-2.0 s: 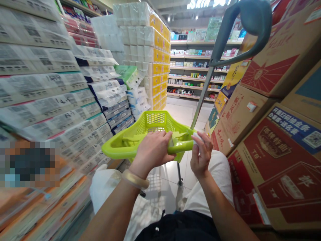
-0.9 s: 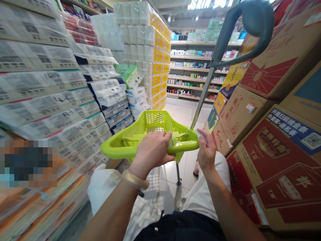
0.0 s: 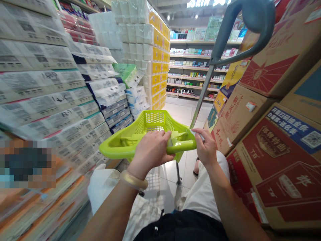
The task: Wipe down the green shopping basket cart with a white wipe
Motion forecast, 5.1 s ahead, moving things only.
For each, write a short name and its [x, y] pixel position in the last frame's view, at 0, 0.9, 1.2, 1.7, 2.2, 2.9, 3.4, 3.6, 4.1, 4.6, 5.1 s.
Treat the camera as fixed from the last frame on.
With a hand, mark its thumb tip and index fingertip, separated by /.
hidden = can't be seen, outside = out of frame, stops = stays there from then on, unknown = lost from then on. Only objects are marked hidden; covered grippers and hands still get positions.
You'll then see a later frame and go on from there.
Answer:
green shopping basket cart: [153, 133] [154, 133] [154, 134] [154, 133] [154, 133] [154, 133] [154, 134] [154, 134] [155, 133] [158, 134] [160, 134]
white wipe: [196, 134] [184, 142] [193, 142] [198, 142] [199, 142] [197, 141] [202, 140] [203, 137] [196, 136] [187, 145] [187, 144]
left hand: [173, 155]/[171, 137] [173, 154]/[171, 137] [173, 154]/[171, 137] [173, 154]/[170, 137] [173, 154]/[171, 137] [173, 154]/[171, 137] [172, 156]/[171, 137] [173, 156]/[171, 138] [172, 158]/[170, 138] [169, 147]/[165, 138] [158, 133]/[159, 132]
right hand: [197, 134]/[191, 132] [184, 145]/[178, 137] [192, 145]/[190, 133] [197, 147]/[195, 135] [198, 148]/[196, 136] [197, 147]/[192, 137] [203, 143]/[199, 135] [205, 139]/[201, 131] [200, 141]/[194, 136] [192, 149]/[185, 146] [194, 150]/[187, 145]

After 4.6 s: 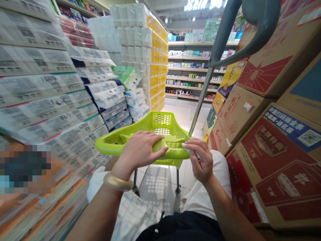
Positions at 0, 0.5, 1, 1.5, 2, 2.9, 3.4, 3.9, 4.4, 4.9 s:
white wipe: [186, 146] [186, 146] [185, 143] [182, 144] [187, 142] [175, 154] [170, 151] [170, 144] [168, 147] [170, 149]
left hand: [168, 148]/[164, 139] [157, 135]/[157, 133] [156, 136]/[156, 138] [156, 138]/[156, 138] [155, 138]/[154, 136] [168, 137]/[171, 135] [165, 148]/[166, 142] [163, 156]/[167, 144] [162, 158]/[166, 142] [161, 161]/[165, 146]
right hand: [191, 150]/[184, 147] [192, 151]/[185, 147] [190, 148]/[182, 145] [180, 147]/[174, 142] [192, 146]/[187, 141] [174, 155]/[168, 148] [171, 156]/[165, 151] [171, 146]/[165, 143] [166, 149]/[166, 142] [162, 163]/[167, 147]

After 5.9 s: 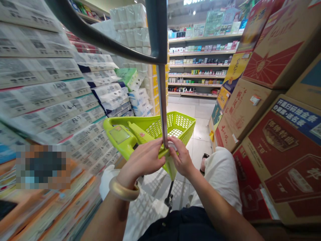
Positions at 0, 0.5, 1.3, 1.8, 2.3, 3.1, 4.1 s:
white wipe: [172, 145] [178, 146] [180, 147] [178, 152] [175, 155] [171, 146] [169, 147]
left hand: [164, 155]/[169, 142] [165, 157]/[167, 149] [164, 157]/[161, 155] [161, 161]/[157, 161] [157, 161]/[154, 164] [157, 161]/[153, 165] [147, 159]/[137, 161]
right hand: [170, 147]/[167, 138] [176, 148]/[171, 143] [179, 151]/[175, 143] [179, 153]/[172, 149] [177, 156]/[170, 152] [175, 151]/[166, 144] [174, 152]/[165, 145]

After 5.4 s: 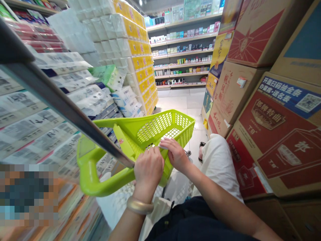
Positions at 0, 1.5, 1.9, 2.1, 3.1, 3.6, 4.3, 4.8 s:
white wipe: [164, 145] [166, 145] [166, 145] [168, 144] [170, 145] [163, 147] [171, 141] [165, 146]
right hand: [170, 150]/[160, 145] [171, 150]/[161, 144] [171, 150]/[162, 144] [173, 150]/[163, 144] [174, 150]/[166, 143] [168, 153]/[159, 147] [175, 146]/[166, 141] [171, 151]/[161, 146]

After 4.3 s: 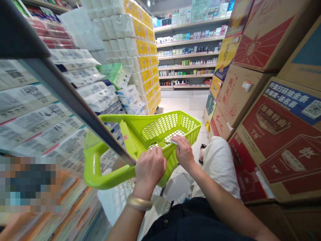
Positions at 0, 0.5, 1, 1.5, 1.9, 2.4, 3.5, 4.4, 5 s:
white wipe: [174, 141] [167, 145] [164, 146] [171, 142] [170, 143] [172, 142] [164, 146] [170, 143] [164, 146]
right hand: [177, 145]/[169, 140] [173, 150]/[164, 144] [171, 150]/[161, 146] [176, 147]/[166, 142] [175, 148]/[165, 143] [176, 146]/[166, 142] [171, 149]/[160, 146] [175, 147]/[165, 143] [170, 150]/[160, 145]

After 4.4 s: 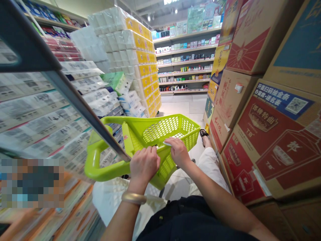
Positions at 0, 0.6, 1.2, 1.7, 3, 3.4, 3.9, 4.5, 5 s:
white wipe: [168, 143] [162, 146] [167, 145] [172, 143] [173, 143] [174, 143] [173, 143] [166, 147] [169, 146]
left hand: [154, 154]/[154, 155] [152, 155]/[152, 155] [161, 154]/[162, 143] [163, 150]/[161, 152] [161, 151]/[160, 152] [161, 151]/[160, 152] [160, 151]/[160, 153] stops
right hand: [172, 147]/[162, 143] [167, 150]/[158, 145] [170, 149]/[162, 145] [177, 148]/[169, 143] [176, 150]/[168, 142] [177, 149]/[168, 142] [177, 149]/[168, 142] [172, 153]/[162, 146] [176, 151]/[166, 144]

